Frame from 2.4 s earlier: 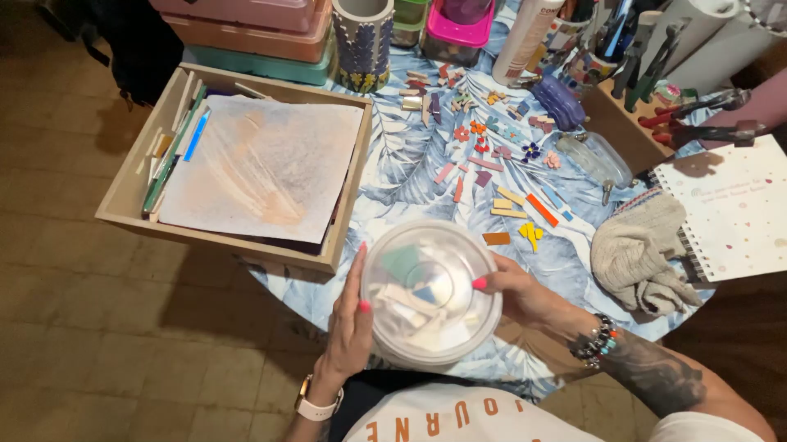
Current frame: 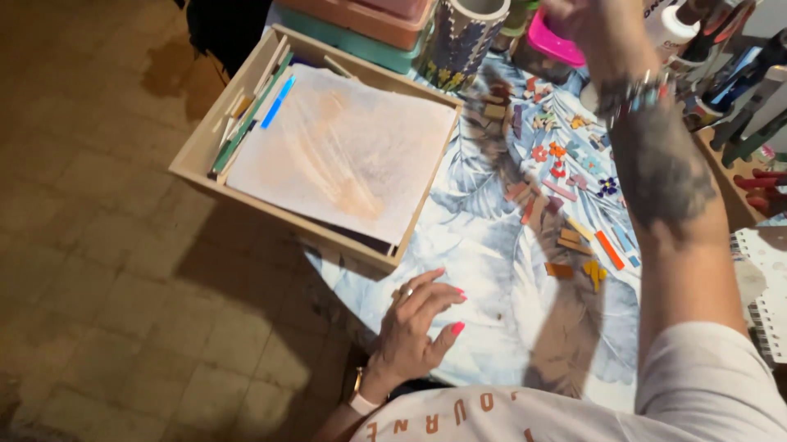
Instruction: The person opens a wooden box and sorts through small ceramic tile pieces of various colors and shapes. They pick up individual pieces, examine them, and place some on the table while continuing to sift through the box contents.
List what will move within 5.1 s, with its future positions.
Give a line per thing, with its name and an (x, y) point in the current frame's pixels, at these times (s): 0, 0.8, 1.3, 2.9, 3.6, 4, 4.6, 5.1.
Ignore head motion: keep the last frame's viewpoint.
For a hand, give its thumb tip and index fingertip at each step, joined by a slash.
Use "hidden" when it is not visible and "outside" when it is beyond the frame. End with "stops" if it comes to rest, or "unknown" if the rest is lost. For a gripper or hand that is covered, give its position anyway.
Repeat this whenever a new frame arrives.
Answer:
stained white sheet: (342, 153) (350, 152) (400, 153) (542, 90) hidden hidden hidden hidden
wooden box of tile pieces: (320, 150) (320, 150) (320, 150) (320, 150) (320, 150) (320, 150) (334, 162) (348, 181)
left hand: (458, 325)/(464, 302) (468, 333)/(467, 320) (437, 407)/(455, 386) (315, 117)/(291, 98) (299, 254)/(278, 229) (255, 211)/(229, 190) (237, 130)/(244, 140) (249, 183)/(252, 154)

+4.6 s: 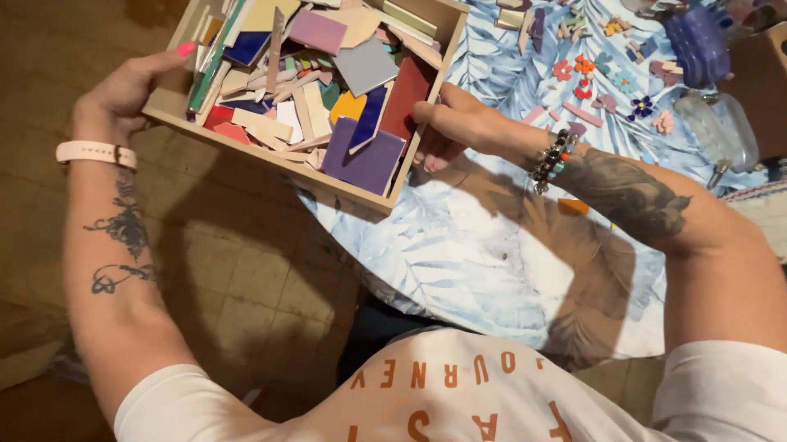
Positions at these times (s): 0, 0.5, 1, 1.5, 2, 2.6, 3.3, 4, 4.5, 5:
wooden box of tile pieces: (310, 86) (325, 107) (388, 198) (398, 209) stops
bunch of thin green and pale tile strips: (214, 59) (214, 59) (214, 59) (214, 59) (214, 59) (214, 59) (309, 232) (314, 227) (320, 248) (158, 306)
mauve rectangular tile: (316, 31) (316, 31) (316, 31) (316, 31) (316, 31) (316, 31) (316, 31) (316, 31) (316, 31) (368, 184)
left hand: (192, 51)/(206, 64) (210, 114)/(213, 80) (279, 266)/(258, 228) (276, 291)/(225, 242) (228, 292)/(212, 243) (222, 293)/(226, 251) (215, 307)/(226, 258) (231, 297)/(239, 250) (273, 302)/(281, 247) (190, 310)/(217, 322)
right hand: (412, 120)/(418, 139) (436, 123)/(439, 119) (512, 185)/(494, 158) (531, 163)/(509, 117) (328, 253)/(303, 235) (331, 278)/(300, 282) (331, 251)/(304, 265) (341, 284)/(331, 260) (352, 300)/(330, 294) (358, 210)/(361, 190)

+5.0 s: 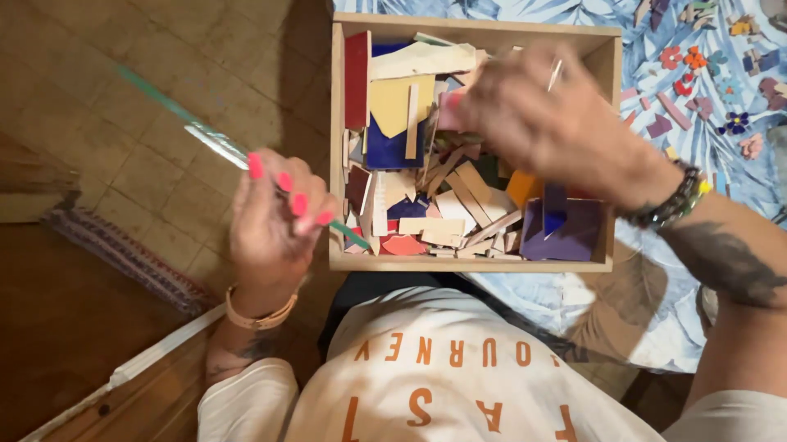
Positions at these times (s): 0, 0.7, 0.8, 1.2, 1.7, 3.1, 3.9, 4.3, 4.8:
bunch of thin green and pale tile strips: (236, 155) (305, 142) (320, 135) (410, 152) (275, 96) (231, 183) (235, 181) (231, 182) (237, 184)
long jagged cream tile: (422, 60) (422, 60) (422, 60) (422, 60) (422, 60) (455, 44) (448, 86) (394, 148) (394, 148)
red rectangular tile: (357, 81) (357, 81) (357, 81) (357, 81) (357, 81) hidden (489, 165) (472, 195) (472, 195)
large dark blue tile: (393, 144) (393, 144) (393, 144) (393, 144) (393, 144) (428, 167) (451, 133) (431, 138) (431, 138)
large pale yellow tile: (400, 103) (400, 103) (400, 103) (400, 103) (400, 103) (496, 79) (470, 75) stops
mauve rectangular tile: (455, 110) hidden hidden hidden (471, 105) hidden hidden hidden (510, 110)
left hand: (265, 170)/(290, 192) (323, 161)/(359, 172) (345, 154)/(384, 153) (416, 174)/(436, 170) (313, 124)/(329, 79) (255, 194)/(239, 140) (258, 195)/(249, 143) (254, 195)/(246, 145) (257, 198)/(254, 147)
right hand: (456, 125)/(469, 104) (434, 147)/(447, 145) (444, 162)/(458, 158) (443, 172)/(449, 163) (490, 101)/(482, 66) (425, 128)/(416, 124) (506, 178)/(488, 174) (401, 91)/(406, 84) (388, 96)/(405, 85)

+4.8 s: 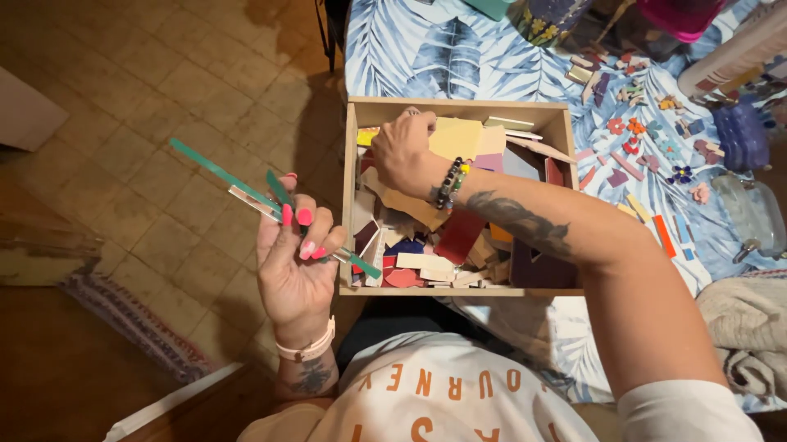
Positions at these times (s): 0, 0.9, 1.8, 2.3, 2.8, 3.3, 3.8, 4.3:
bunch of thin green and pale tile strips: (274, 207) (283, 195) (295, 179) (286, 174) (277, 177) (255, 183) (257, 184) (275, 188)
left hand: (290, 215)/(290, 180) (297, 201)/(301, 171) (310, 185)/(316, 159) (304, 180)/(312, 157) (296, 181)/(306, 161) (276, 192)/(290, 171) (278, 193)/(292, 172) (300, 202)/(308, 177)
right hand: (389, 159)/(403, 151) outside outside outside (439, 77)/(417, 84) (440, 174)/(396, 180) (402, 177)/(402, 152) (396, 179)/(386, 146)

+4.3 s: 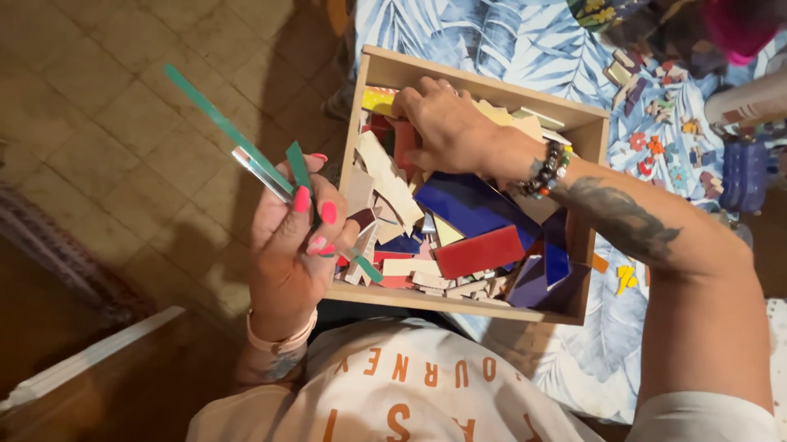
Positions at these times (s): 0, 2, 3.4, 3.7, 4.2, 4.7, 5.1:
bunch of thin green and pale tile strips: (273, 174) (353, 170) (310, 169) (297, 171) stops
salmon pink rectangular tile: (405, 145) (614, 148) stops
long jagged cream tile: (389, 179) (389, 179) (389, 179) (389, 179) (376, 178) (442, 135) (520, 216)
large pale yellow tile: (477, 127) (477, 127) (449, 152) (467, 136) stops
left hand: (306, 199)/(319, 165) (338, 168)/(367, 135) (338, 190)/(357, 162) (318, 181)/(338, 163) (316, 182)/(344, 170) (317, 182)/(341, 173) (318, 179)/(340, 176)
right hand: (406, 160)/(401, 117) (668, 163)/(667, 150) (457, 134)/(445, 123) (405, 167)/(399, 146) (369, 167)/(379, 137) (460, 118)/(461, 98) (536, 187)/(530, 163)

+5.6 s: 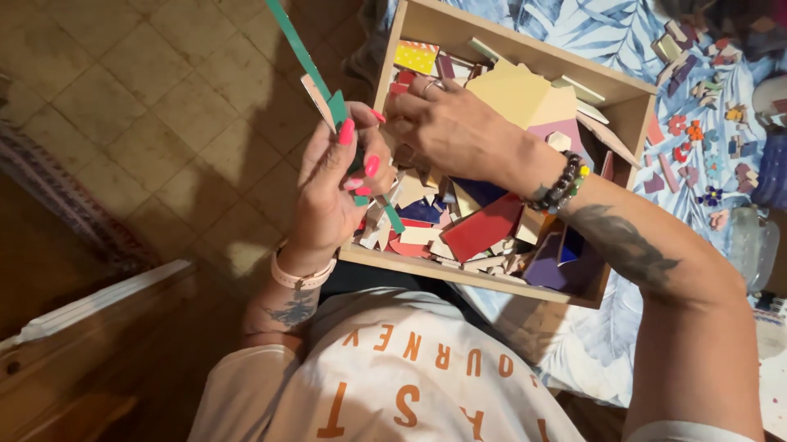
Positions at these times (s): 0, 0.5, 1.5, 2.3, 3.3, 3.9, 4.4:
large dark blue tile: (482, 188) (482, 188) (482, 188) (482, 188) hidden (507, 193) (493, 169)
large pale yellow tile: (508, 93) (508, 93) (508, 93) (508, 93) (508, 93) (523, 82) (526, 81)
small black tile: hidden (430, 101) (494, 251) (494, 251) (494, 251) hidden hidden
right hand: (407, 143)/(398, 125) (445, 83)/(455, 115) (396, 128)/(413, 125) (523, 223)/(506, 253) (422, 171)/(412, 137) (448, 163)/(440, 133) (467, 168)/(478, 139)

